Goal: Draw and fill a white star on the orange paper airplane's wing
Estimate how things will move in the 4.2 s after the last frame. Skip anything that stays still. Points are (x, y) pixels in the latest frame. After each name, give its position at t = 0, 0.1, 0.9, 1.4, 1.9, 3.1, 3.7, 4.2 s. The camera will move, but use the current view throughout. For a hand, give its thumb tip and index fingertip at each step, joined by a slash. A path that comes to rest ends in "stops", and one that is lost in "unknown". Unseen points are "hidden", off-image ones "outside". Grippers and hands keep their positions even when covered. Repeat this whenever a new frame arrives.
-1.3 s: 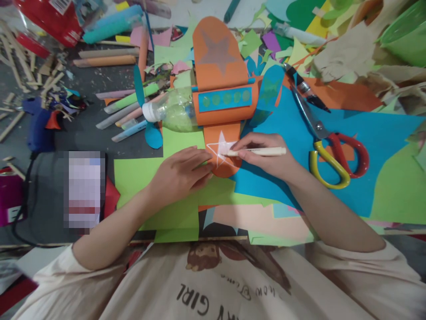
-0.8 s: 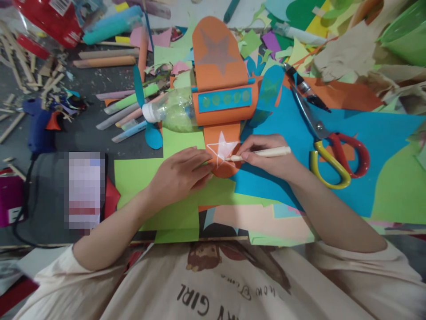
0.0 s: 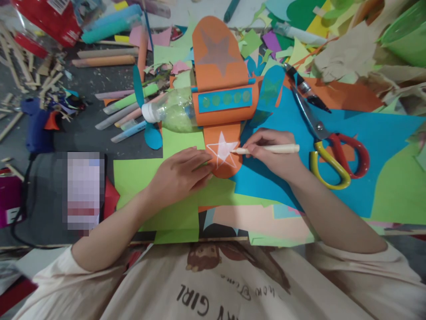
white paint marker: (265, 149) (265, 150) (266, 146) (240, 141) (240, 141) (242, 140) (244, 139) (246, 140)
right hand: (244, 146)/(245, 154) (244, 146)/(245, 154) (243, 140)/(244, 147) (219, 139)/(224, 146) (220, 140)/(224, 147) (223, 138)/(226, 145) (226, 138)/(228, 144) (227, 140)/(229, 147)

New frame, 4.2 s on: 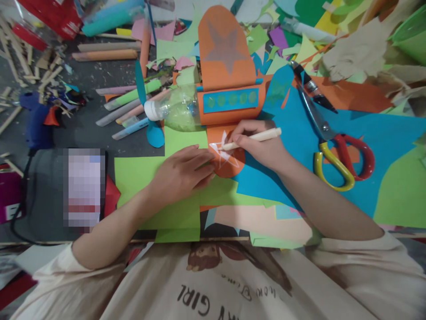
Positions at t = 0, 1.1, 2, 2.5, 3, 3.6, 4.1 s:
right hand: (230, 138)/(232, 146) (232, 133)/(235, 141) (234, 133)/(239, 142) (235, 132)/(240, 141) (233, 138)/(234, 147) (225, 138)/(229, 146) (233, 133)/(237, 142)

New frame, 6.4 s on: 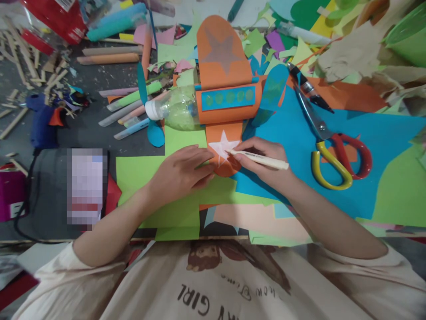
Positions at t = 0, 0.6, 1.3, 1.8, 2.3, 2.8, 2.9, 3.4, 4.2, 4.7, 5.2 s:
white paint marker: (258, 158) (260, 152) (262, 150) (261, 149) (266, 149) (262, 149) (261, 148) (272, 148) (260, 161) (252, 164) (252, 170)
right hand: (233, 157)/(234, 158) (236, 149)/(238, 150) (238, 145)/(241, 148) (237, 147)/(239, 148) (242, 143)/(245, 148) (237, 147)/(240, 149) (238, 146)/(241, 148) (246, 140)/(251, 147) (234, 156)/(239, 159) (229, 162)/(230, 163) (228, 167)/(229, 173)

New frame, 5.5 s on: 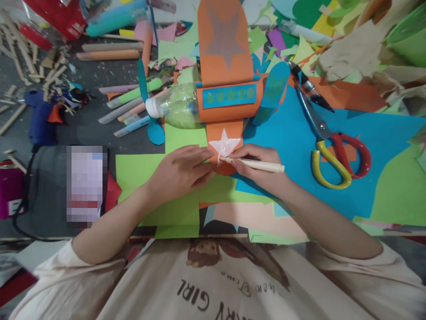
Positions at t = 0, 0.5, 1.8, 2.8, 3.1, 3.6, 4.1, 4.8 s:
white paint marker: (253, 164) (255, 162) (254, 163) (254, 169) (255, 168) (257, 165) (249, 172) (260, 163)
right hand: (229, 162)/(230, 166) (229, 160)/(231, 166) (230, 161)/(233, 167) (231, 165)/(232, 171) (233, 164)/(234, 170) (233, 162)/(234, 168) (227, 169)/(226, 175) (235, 157)/(239, 164)

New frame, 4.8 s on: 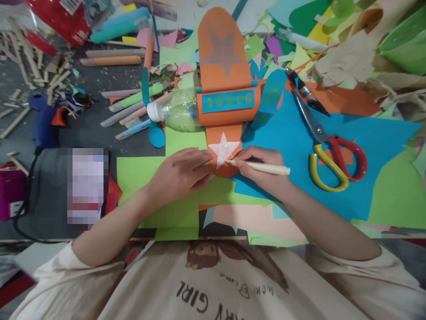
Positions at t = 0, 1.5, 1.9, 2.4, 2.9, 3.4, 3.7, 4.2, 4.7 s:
white paint marker: (258, 166) (261, 147) (263, 145) (266, 145) (261, 150) stops
right hand: (235, 160)/(238, 167) (234, 149)/(246, 156) (235, 146)/(248, 154) (237, 141)/(250, 154) (233, 150)/(238, 151) (235, 149)/(248, 156) (236, 154)/(249, 161) (234, 146)/(248, 154) (235, 153)/(248, 159)

